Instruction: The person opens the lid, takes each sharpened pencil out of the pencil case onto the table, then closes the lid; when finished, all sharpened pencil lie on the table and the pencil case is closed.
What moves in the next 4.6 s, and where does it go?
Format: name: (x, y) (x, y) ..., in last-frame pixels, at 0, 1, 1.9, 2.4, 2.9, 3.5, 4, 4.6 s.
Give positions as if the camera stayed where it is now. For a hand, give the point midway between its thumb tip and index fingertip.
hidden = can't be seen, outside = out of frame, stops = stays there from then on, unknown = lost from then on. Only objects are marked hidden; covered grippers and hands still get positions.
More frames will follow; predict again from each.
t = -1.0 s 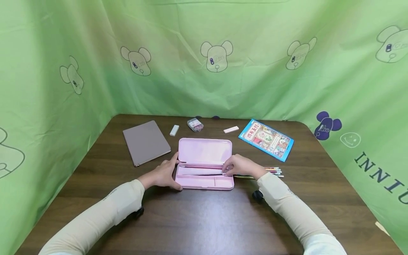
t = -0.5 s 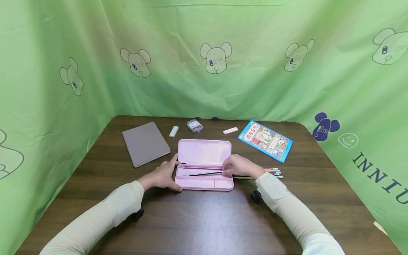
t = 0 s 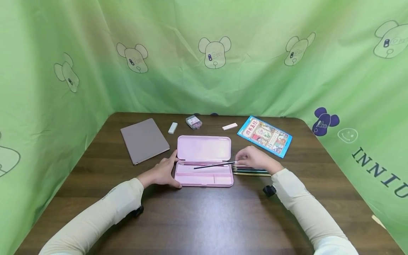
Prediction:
black pencil: (216, 165) (257, 169) (258, 179) stops
pinkish-red pencil: (203, 164) (203, 164) (203, 164) (203, 164) (204, 164) (206, 169) (208, 167) (233, 163)
right hand: (239, 165) (287, 173) (276, 171) (257, 167) (229, 169) (227, 174) (229, 169) (255, 168)

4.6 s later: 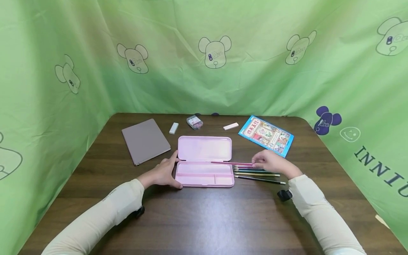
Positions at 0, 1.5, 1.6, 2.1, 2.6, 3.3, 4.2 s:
pink pencil case: (205, 164) (205, 164) (205, 164) (205, 164) (205, 164) (205, 165) (204, 173)
pinkish-red pencil: (234, 163) (260, 177) (260, 177) (260, 177) (260, 177) (260, 177) hidden
right hand: (257, 167) (280, 171) (278, 170) (263, 165) (244, 153) (233, 150) (223, 174)

